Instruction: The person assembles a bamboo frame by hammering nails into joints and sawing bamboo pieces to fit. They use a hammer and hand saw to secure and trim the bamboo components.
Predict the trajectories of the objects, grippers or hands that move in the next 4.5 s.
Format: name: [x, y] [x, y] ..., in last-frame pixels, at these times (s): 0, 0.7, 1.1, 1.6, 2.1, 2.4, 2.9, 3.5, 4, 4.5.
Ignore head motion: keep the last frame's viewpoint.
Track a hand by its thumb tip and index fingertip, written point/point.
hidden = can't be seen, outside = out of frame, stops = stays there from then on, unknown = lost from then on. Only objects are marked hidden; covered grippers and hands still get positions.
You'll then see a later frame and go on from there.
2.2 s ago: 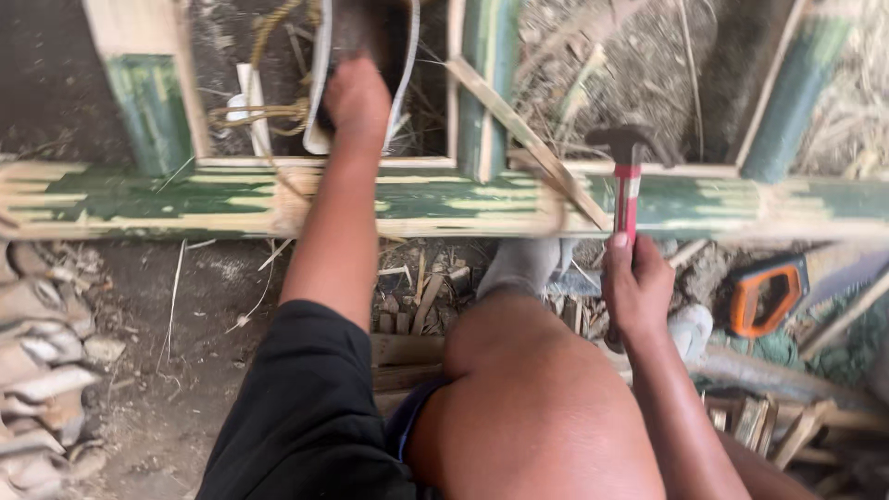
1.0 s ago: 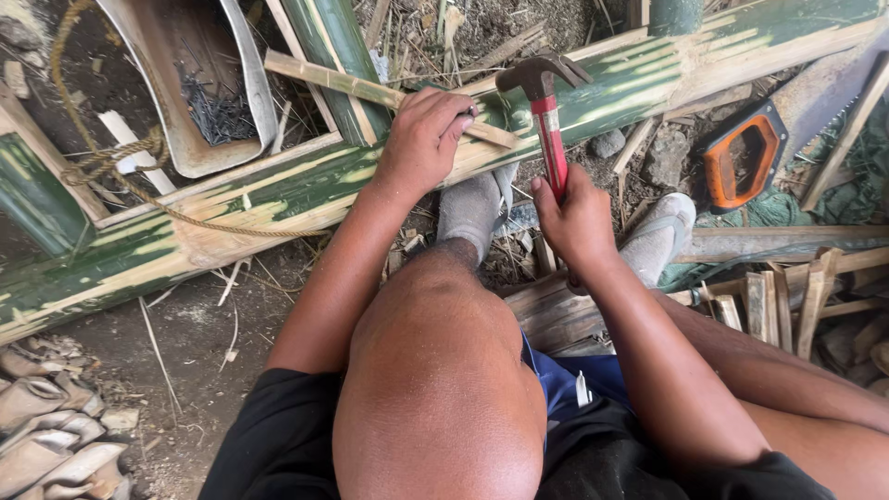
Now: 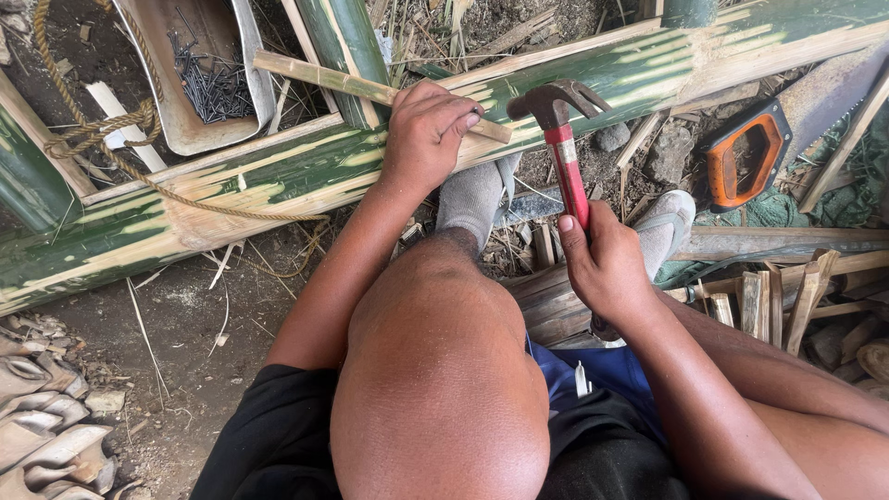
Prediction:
red-handled claw hammer: [571, 183] [547, 190] [545, 192] [549, 191] [544, 217] [565, 218] [653, 270] [512, 194] [540, 176] [542, 199]
thin bamboo strip: [382, 94] [382, 97] [381, 96] [374, 125] [356, 163] [367, 164] [368, 163] [358, 166] [375, 154] [372, 196]
small steel nail: [481, 115] [483, 123] [484, 122] [464, 129] [464, 129] [464, 129] [464, 129] hidden hidden hidden
left hand: [477, 116]/[477, 110] [478, 128]/[478, 119] [477, 131]/[476, 124] [459, 145]/[460, 113] [410, 156]/[424, 137] [408, 158]/[429, 139] [412, 159]/[428, 139] [407, 160]/[421, 142] [416, 155]/[428, 140] [396, 203]/[385, 160]
right hand: [564, 220]/[576, 224] [544, 234]/[552, 229] [551, 237]/[560, 232] [552, 233]/[570, 237] [534, 265]/[537, 259] [545, 276]/[549, 273] [563, 294]/[557, 292] [520, 244]/[536, 249] [532, 210]/[542, 215] [536, 238]/[545, 236]

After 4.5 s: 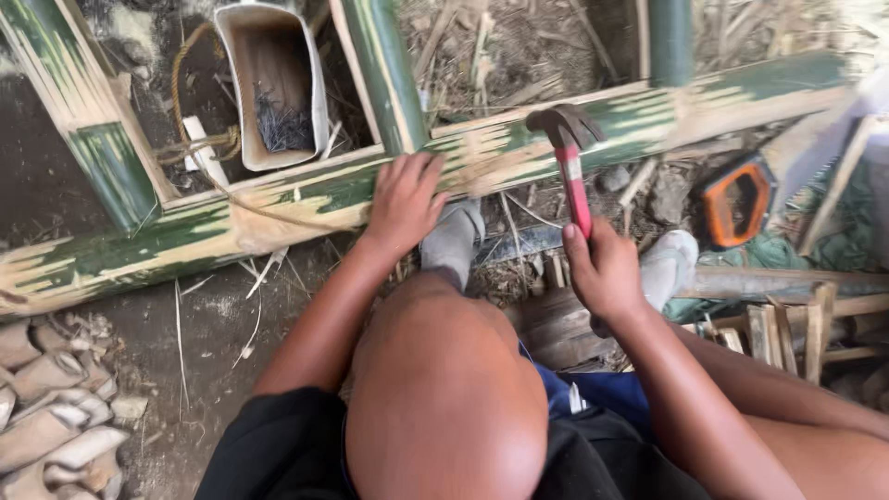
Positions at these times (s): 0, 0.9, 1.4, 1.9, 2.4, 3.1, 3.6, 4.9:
red-handled claw hammer: [575, 192] [554, 193] [535, 200] stops
thin bamboo strip: [424, 186] [546, 129] [548, 142] [546, 131] stops
small steel nail: hidden hidden hidden hidden hidden [330, 80] [321, 83] [457, 124]
left hand: [443, 196]/[440, 155] [460, 167]/[452, 131] [450, 171]/[442, 143] [323, 95]/[329, 84] [339, 98]/[326, 80] [317, 86]/[321, 84] [317, 76]/[318, 85] [454, 128]/[457, 118]
right hand: [570, 223]/[576, 227] [554, 226]/[573, 234] [534, 230]/[553, 234] [533, 232]/[553, 239] [532, 232]/[551, 240] [530, 234]/[549, 239] [530, 226]/[548, 232] [533, 228]/[550, 233]

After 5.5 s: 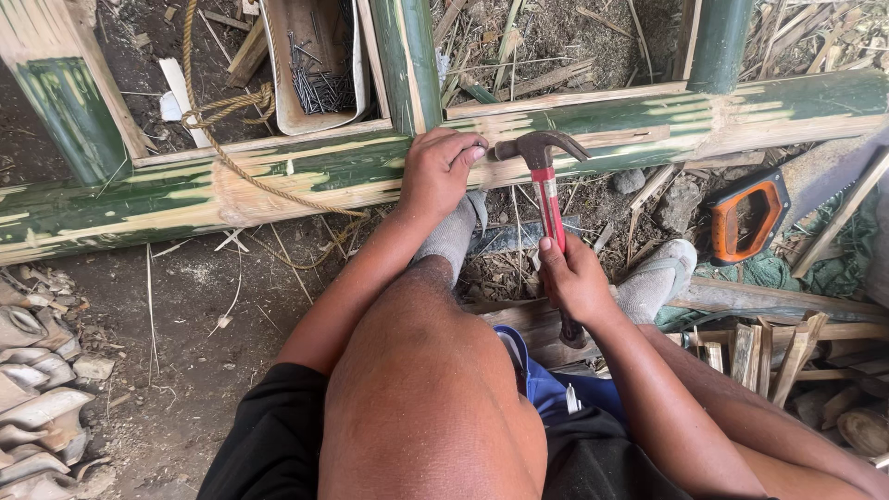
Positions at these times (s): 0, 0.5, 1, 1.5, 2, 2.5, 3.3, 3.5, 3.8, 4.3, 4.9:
red-handled claw hammer: [550, 215] [552, 215] [550, 218] [550, 217] [546, 218] [559, 230] [579, 248] [533, 205] [568, 212] [535, 222] [538, 215]
thin bamboo strip: [567, 142] [566, 142] [567, 143] [564, 143] [560, 145] [553, 151] [558, 152] [552, 150] [501, 159] stops
left hand: [482, 152]/[482, 142] [484, 161]/[487, 146] [480, 160]/[484, 146] [479, 161]/[483, 150] [480, 161]/[484, 147] [481, 158]/[484, 151] [476, 163]/[482, 153] [473, 164]/[480, 153] [428, 170]/[438, 158] [400, 154]/[409, 135] [331, 70]/[333, 61]
right hand: [544, 240]/[546, 262] [545, 239]/[546, 261] [543, 243]/[548, 259] [544, 245]/[551, 257] [542, 248]/[554, 257] [545, 278]/[548, 277] [546, 268]/[542, 267] [532, 251]/[541, 260] [558, 247]/[566, 255] [532, 252]/[548, 259] [534, 248]/[551, 255]

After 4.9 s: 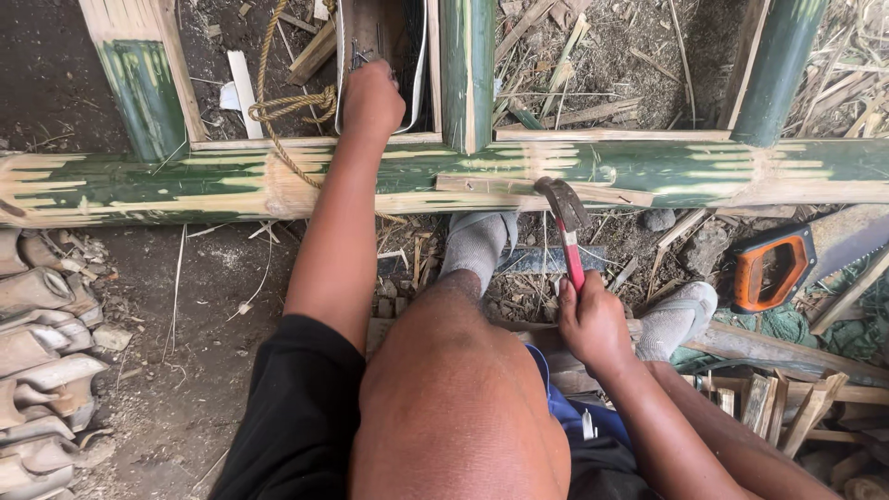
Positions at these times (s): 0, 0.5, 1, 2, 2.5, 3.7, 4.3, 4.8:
red-handled claw hammer: [571, 250] [570, 255] [571, 254] [603, 259] [579, 256] [598, 285] [583, 263] [585, 260]
thin bamboo strip: [545, 190] [545, 190] [545, 190] [550, 209] [543, 204] stops
small steel nail: hidden [383, 72] [378, 75] [538, 186] [522, 168] [542, 195] stops
left hand: [386, 91]/[389, 83] [383, 76]/[390, 66] [384, 82]/[377, 54] [523, 194]/[533, 179] [517, 181]/[526, 166] [530, 199]/[537, 189] [533, 201]/[538, 195] [523, 201]/[528, 168]
right hand: [564, 281]/[579, 289] [564, 284]/[581, 292] [567, 284]/[583, 290] [597, 290]/[604, 298] [576, 290]/[591, 298] [582, 317]/[591, 317] [576, 302]/[585, 309] [581, 310]/[587, 310]

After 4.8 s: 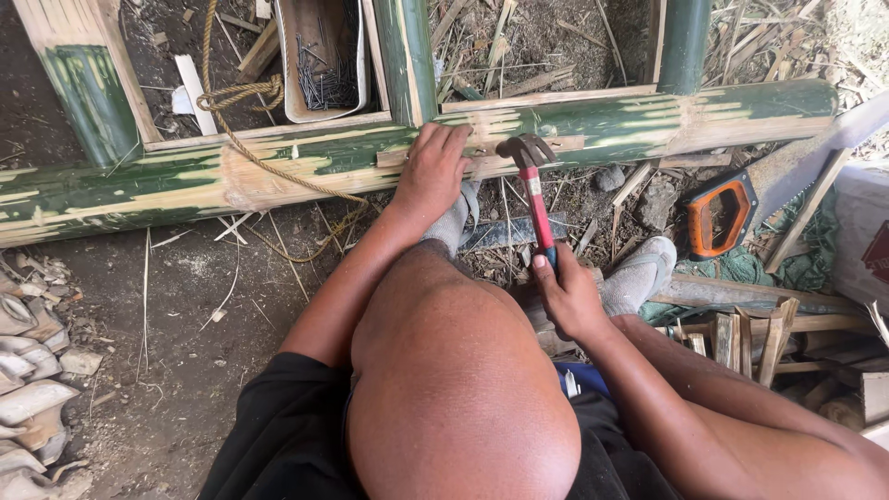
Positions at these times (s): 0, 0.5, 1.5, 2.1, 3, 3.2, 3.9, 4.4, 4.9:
red-handled claw hammer: [538, 215] [532, 209] [583, 182] outside outside outside outside outside [610, 54]
thin bamboo strip: [481, 151] [481, 148] [478, 142] outside outside outside outside stops
left hand: [469, 162]/[468, 127] [467, 159]/[470, 126] [454, 156]/[465, 129] outside outside outside outside outside outside
right hand: [538, 256]/[545, 258] [538, 265]/[541, 270] [583, 237]/[581, 244] [488, 49]/[496, 37] [453, 52]/[451, 48] [459, 67]/[464, 71] [463, 67]/[468, 72] outside [616, 62]/[595, 78]

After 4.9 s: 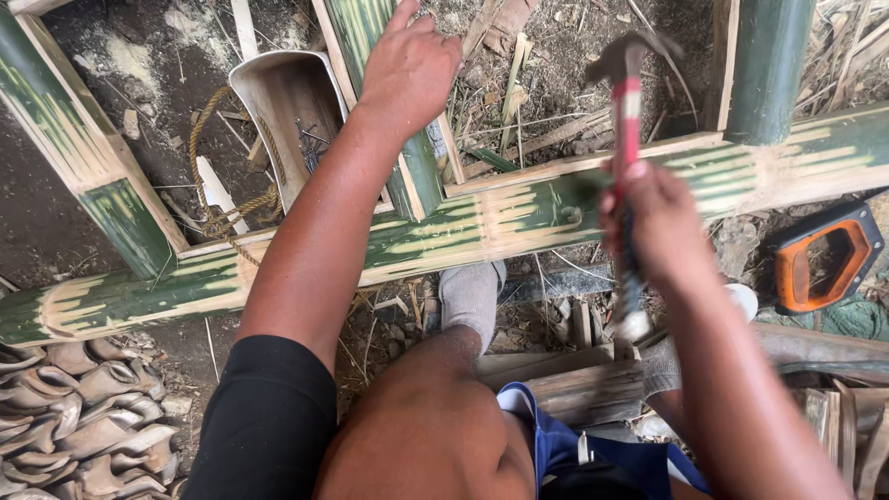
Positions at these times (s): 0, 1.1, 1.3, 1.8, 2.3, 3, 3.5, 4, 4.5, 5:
red-handled claw hammer: [628, 160] [559, 239] [557, 239] [570, 130] outside [541, 36] [554, 39] outside [610, 18] [566, 12]
thin bamboo strip: [431, 67] [428, 65] [432, 67] [433, 54] [420, 55] [418, 59] [425, 48] [433, 42] stops
left hand: [434, 61]/[441, 67] [458, 178]/[468, 125] [446, 182]/[442, 154] [467, 120]/[468, 65] [455, 71]/[426, 18] [426, 6]/outside outside [433, 2]/outside outside outside
right hand: [634, 173]/[609, 183] [566, 225]/[546, 248] [564, 224]/[545, 249] [572, 135]/[550, 166] outside [543, 32]/[524, 67] [562, 53]/[535, 74] [607, 22]/[577, 38] [587, 36]/[551, 66] [548, 50]/[530, 59]

